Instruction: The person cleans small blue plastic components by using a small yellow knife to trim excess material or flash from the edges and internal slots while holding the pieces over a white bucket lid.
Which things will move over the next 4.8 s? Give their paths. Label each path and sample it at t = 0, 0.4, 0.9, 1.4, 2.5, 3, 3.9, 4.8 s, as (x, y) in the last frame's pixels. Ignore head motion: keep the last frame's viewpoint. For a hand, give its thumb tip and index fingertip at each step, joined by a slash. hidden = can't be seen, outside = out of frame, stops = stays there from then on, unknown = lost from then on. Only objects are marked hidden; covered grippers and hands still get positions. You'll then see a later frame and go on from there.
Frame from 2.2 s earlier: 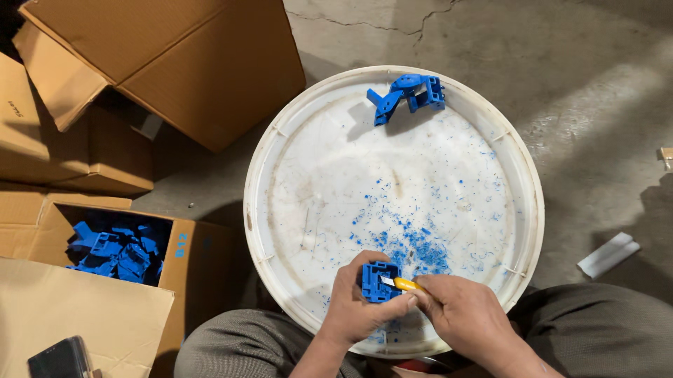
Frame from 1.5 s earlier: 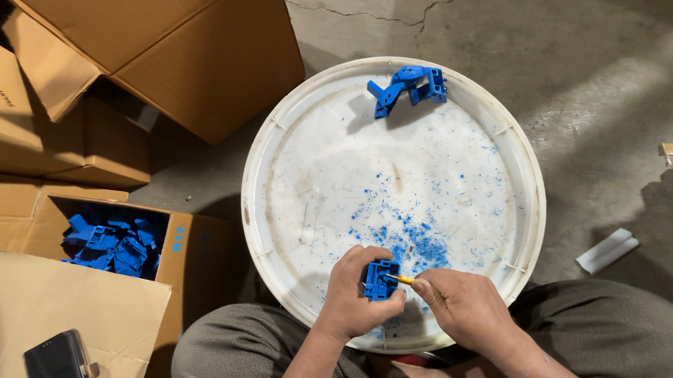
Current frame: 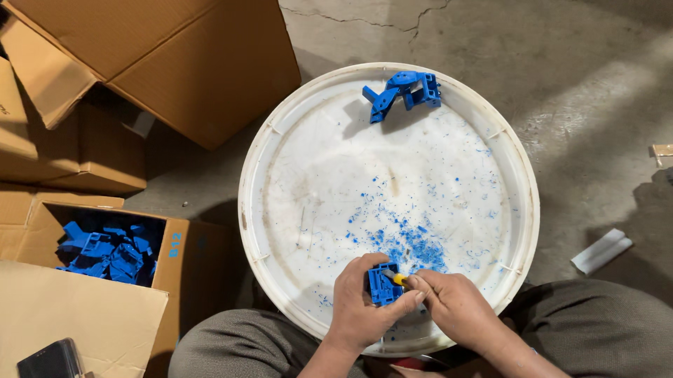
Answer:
left hand: (417, 297)/(387, 264) (417, 294)/(387, 261) (410, 285)/(390, 264) (407, 293)/(392, 262) (401, 291)/(389, 262) (403, 292)/(390, 264) (402, 291)/(390, 262) (393, 301)/(385, 266)
right hand: (415, 281)/(416, 291) (417, 287)/(413, 287) (418, 281)/(417, 282) (415, 287)/(411, 270) (410, 288)/(407, 270) (411, 288)/(408, 270) (411, 289)/(411, 271) (406, 292)/(411, 301)

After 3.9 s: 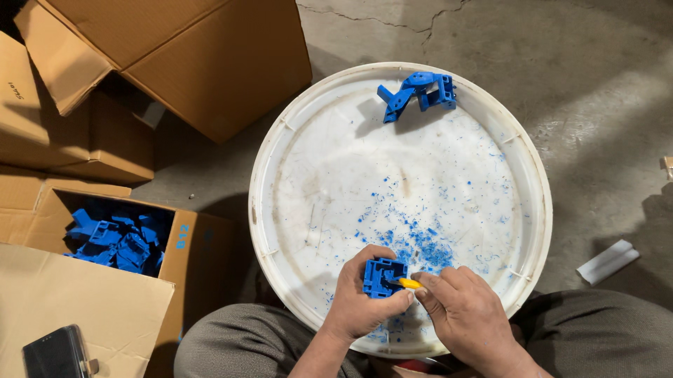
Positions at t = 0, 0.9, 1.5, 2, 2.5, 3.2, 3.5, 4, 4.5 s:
yellow utility knife: (410, 283) (402, 292) (398, 297) (399, 296) (408, 299) (408, 284) (410, 285) (417, 282) (415, 250)
blue plastic component: (384, 277) (379, 284) (380, 291) (378, 287) (384, 289) (384, 281) (383, 280) (381, 283) (341, 286)
left hand: (408, 296)/(397, 266) (398, 306)/(391, 270) (398, 311)/(393, 277) (398, 310)/(391, 275) (401, 315)/(397, 278) (415, 300)/(391, 265) (412, 305)/(392, 264) (408, 316)/(392, 270) (341, 294)/(339, 256)
right hand: (417, 294)/(417, 277) (412, 297)/(416, 306) (409, 301)/(415, 307) (408, 304)/(410, 300) (416, 311)/(412, 287) (420, 295)/(413, 281) (420, 294)/(413, 277) (427, 289)/(421, 280) (422, 260)/(419, 254)

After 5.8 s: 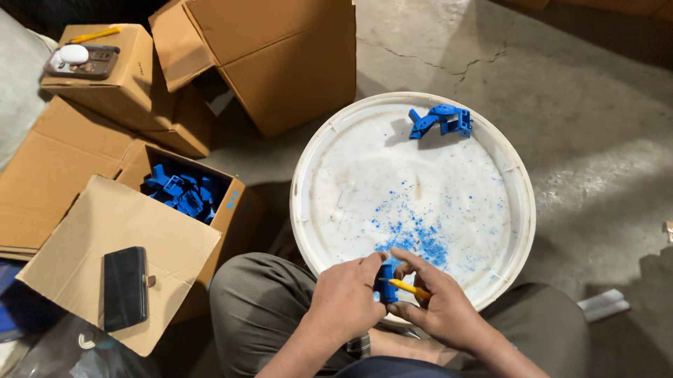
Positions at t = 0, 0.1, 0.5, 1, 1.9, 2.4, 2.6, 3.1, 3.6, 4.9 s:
yellow utility knife: (408, 288) (412, 286) (429, 271) (408, 261) (395, 283) (410, 278) (402, 283) (399, 287) (383, 314) (403, 290)
blue plastic component: (386, 282) (388, 286) (393, 275) (357, 270) (364, 277) (367, 275) (373, 280) (374, 283) (370, 272) (376, 301)
left hand: (383, 295)/(382, 257) (386, 301)/(381, 265) (375, 284)/(365, 238) (361, 246)/(358, 240) (347, 238)/(357, 262) (356, 257)/(360, 257) (369, 270)/(368, 261) (375, 275)/(372, 263) (373, 265)/(369, 254) (368, 259)/(378, 267)
right hand: (390, 308)/(388, 255) (395, 312)/(390, 266) (407, 297)/(406, 263) (415, 270)/(402, 267) (401, 288)/(399, 285) (418, 282)/(409, 284) (408, 285)/(403, 289) (404, 287)/(402, 291) (394, 313)/(393, 315) (382, 303)/(407, 294)

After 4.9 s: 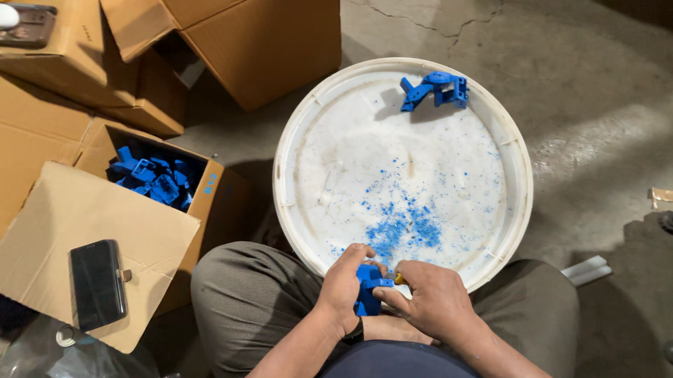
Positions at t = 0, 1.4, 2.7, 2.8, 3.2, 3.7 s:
yellow utility knife: (399, 278) (401, 209) (403, 249) (404, 255) (391, 255) (391, 260)
blue plastic component: (369, 289) (148, 187) stops
blue plastic component: (414, 93) (414, 93) (370, 242) (363, 250) (355, 258) (363, 266)
left hand: (360, 246)/(371, 254) (295, 215)/(255, 199) (372, 249)/(372, 228) (361, 247)/(368, 231) (352, 240)/(369, 244) (362, 237)/(366, 235)
right hand: (376, 293)/(402, 282) (387, 211)/(397, 202) (387, 252)/(386, 241) (397, 256)/(386, 239) (394, 253)/(384, 244) (367, 300)/(379, 254)

